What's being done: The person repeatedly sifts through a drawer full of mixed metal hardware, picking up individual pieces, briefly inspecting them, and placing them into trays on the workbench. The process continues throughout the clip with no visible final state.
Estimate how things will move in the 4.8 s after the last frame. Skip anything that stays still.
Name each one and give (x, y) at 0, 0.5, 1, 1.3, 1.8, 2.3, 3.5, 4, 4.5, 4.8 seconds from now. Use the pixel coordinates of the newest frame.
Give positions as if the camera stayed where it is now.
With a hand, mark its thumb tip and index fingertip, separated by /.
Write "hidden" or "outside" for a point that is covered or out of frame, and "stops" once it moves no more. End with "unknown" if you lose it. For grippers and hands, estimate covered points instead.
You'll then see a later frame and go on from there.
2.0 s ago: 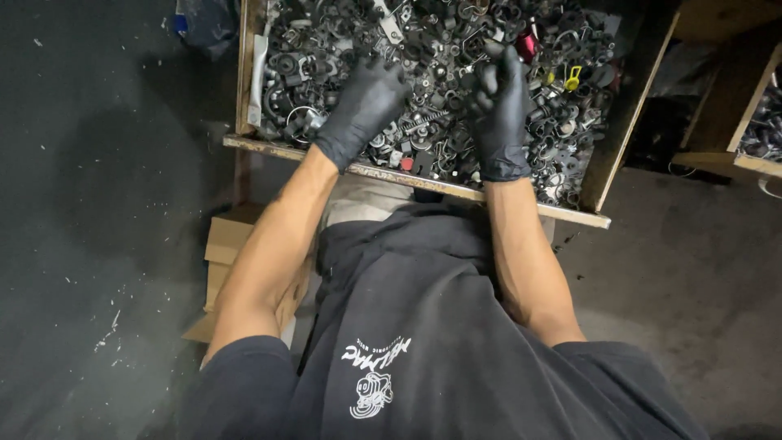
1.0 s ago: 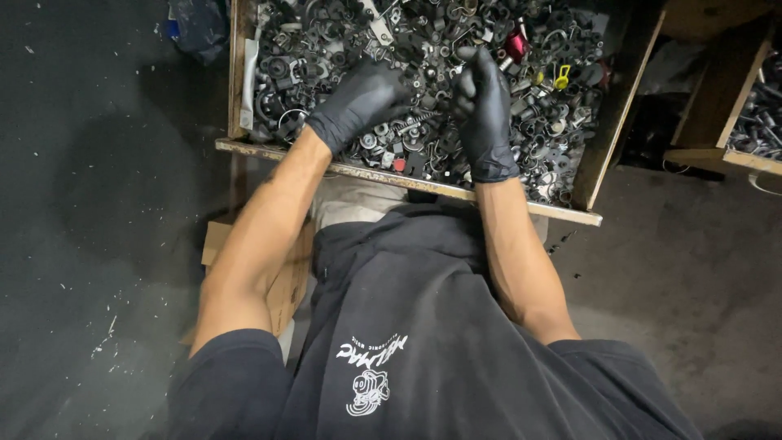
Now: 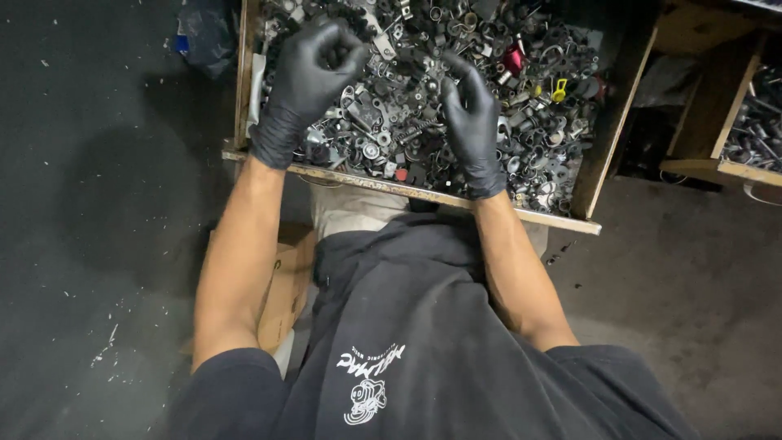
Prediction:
left hand: (363, 46)/(353, 53) (418, 78)/(414, 66) (405, 160)/(390, 117) (433, 171)/(437, 131) (353, 95)/(360, 83) (413, 142)/(378, 85) (391, 104)/(394, 100) (394, 112)/(394, 108) (448, 71)/(455, 59) (458, 86)/(458, 60)
right hand: (447, 83)/(448, 58) (453, 58)/(423, 69) (496, 53)/(479, 89) (490, 54)/(474, 87) (496, 60)/(475, 87) (482, 62)/(462, 87) (477, 66)/(459, 90) (481, 68)/(460, 84) (466, 58)/(433, 62) (474, 59)/(441, 64)

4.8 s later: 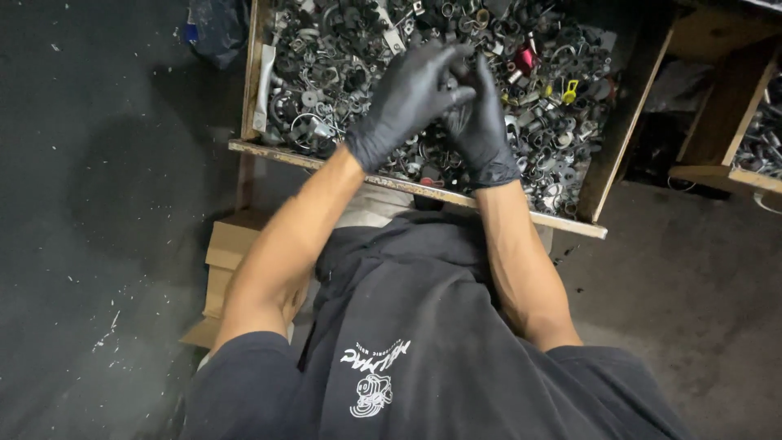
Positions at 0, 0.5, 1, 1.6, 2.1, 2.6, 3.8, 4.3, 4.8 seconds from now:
handful of metal washers: (459, 103) hidden hidden (442, 107) (464, 107) (457, 100) hidden hidden hidden
left hand: (465, 82)/(467, 55) (374, 80)/(376, 73) (372, 66)/(375, 62) (429, 86)/(423, 68) (340, 58)/(340, 54) (380, 69)/(370, 52) (452, 145)/(427, 98) (425, 135)/(392, 93) (404, 152)/(400, 157)
right hand: (482, 55)/(450, 59) (502, 60)/(486, 88) (484, 60)/(462, 78) (454, 64)/(432, 75) (481, 66)/(458, 92) (499, 59)/(443, 65) (495, 57)/(465, 72) (500, 56)/(467, 73) (503, 58)/(470, 73)

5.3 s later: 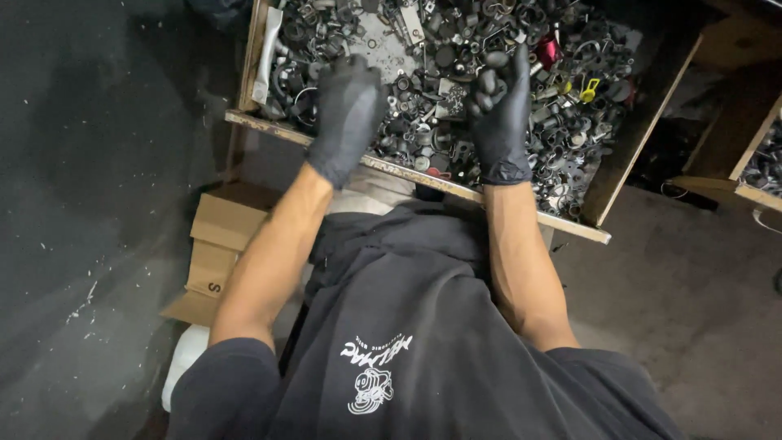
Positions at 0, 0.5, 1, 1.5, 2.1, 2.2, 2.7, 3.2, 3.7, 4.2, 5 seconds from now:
handful of metal washers: hidden hidden hidden hidden hidden (483, 93) (474, 87) (469, 90) (465, 93) (460, 96) hidden
large dark ring washer: hidden hidden hidden (419, 74) (446, 80) (451, 81) (472, 85) (468, 89) (464, 92) (460, 96) hidden
left hand: (366, 90)/(367, 95) (376, 95)/(382, 101) (392, 74)/(392, 61) (415, 70)/(413, 64) (447, 125)/(416, 84) (453, 141)/(445, 102) (377, 92)/(330, 42) (341, 56)/(357, 43) (359, 64)/(364, 64) (400, 69)/(383, 65) (394, 97)/(356, 53)
right hand: (526, 52)/(492, 64) (519, 55)/(486, 66) (500, 54)/(464, 66) (493, 54)/(453, 68) (499, 51)/(481, 66) (502, 50)/(483, 65) (507, 48)/(471, 52) (494, 56)/(473, 63) (491, 55)/(470, 62) (483, 52)/(444, 62) (508, 56)/(489, 64)

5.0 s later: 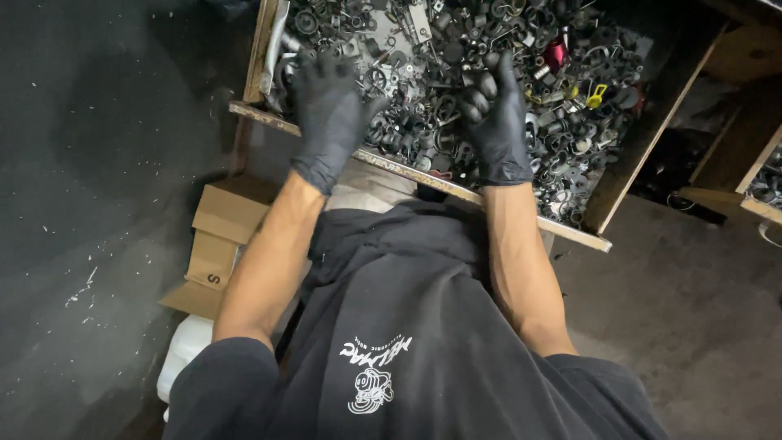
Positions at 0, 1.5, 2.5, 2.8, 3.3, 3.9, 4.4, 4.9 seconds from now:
left hand: (397, 94)/(361, 49) (347, 61)/(357, 58) (379, 44)/(369, 52) (414, 61)/(404, 69) (431, 105)/(388, 59) (395, 48)/(403, 15) (400, 58)/(401, 55) (407, 45)/(406, 41)
right hand: (514, 56)/(494, 63) (502, 55)/(482, 66) (472, 60)/(450, 64) (475, 58)/(442, 64) (495, 52)/(486, 80) (504, 52)/(491, 77) (502, 55)/(485, 77) (497, 55)/(476, 73)

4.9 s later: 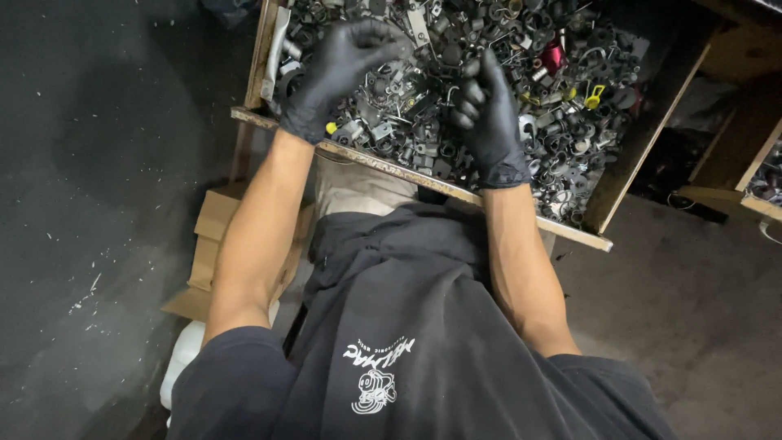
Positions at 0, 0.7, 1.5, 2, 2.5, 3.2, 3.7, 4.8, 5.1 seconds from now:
pile of mixed metal hardware: (445, 88) (442, 90) (442, 91) (439, 87) (440, 88) (423, 85) (423, 85) (428, 90) (421, 89)
left hand: (404, 48)/(402, 43) (397, 52)/(411, 59) (388, 87)/(385, 49) (416, 119)/(407, 80) (343, 79)/(364, 83) (358, 80)/(359, 84) (381, 57)/(374, 59) (414, 119)/(378, 66) (446, 142)/(412, 82)
right hand: (493, 55)/(472, 74) (480, 60)/(453, 62) (481, 61)/(453, 65) (472, 60)/(449, 68) (466, 65)/(444, 69) (463, 70)/(444, 72) (392, 67)/(387, 61) (487, 26)/(471, 74) (510, 24)/(489, 72)

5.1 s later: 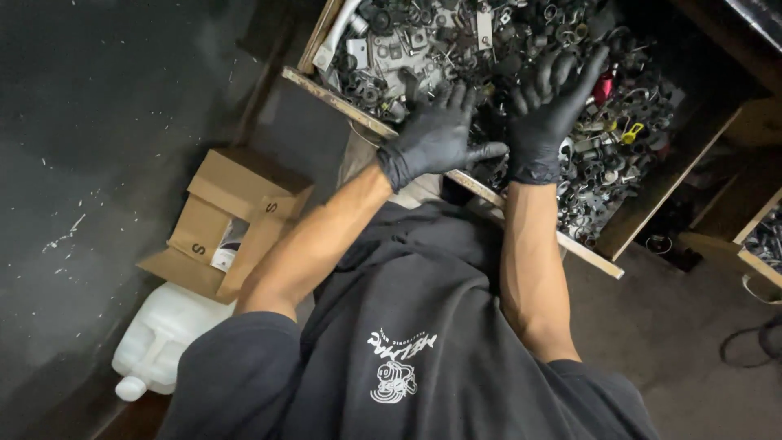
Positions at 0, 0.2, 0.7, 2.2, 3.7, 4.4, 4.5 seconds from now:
small steel washer: hidden hidden hidden hidden (433, 73) (462, 80) (464, 79)
left hand: (506, 150)/(475, 85) (496, 163)/(499, 117) (385, 78)/(401, 76) (420, 118)/(378, 112) (432, 77)/(436, 64) (455, 93)/(451, 84) (457, 90)/(452, 81)
right hand: (602, 51)/(565, 91) (604, 55)/(564, 94) (597, 60)/(556, 90) (593, 54)/(561, 89) (491, 73)/(469, 88) (474, 79)/(472, 73) (478, 78)/(469, 70)

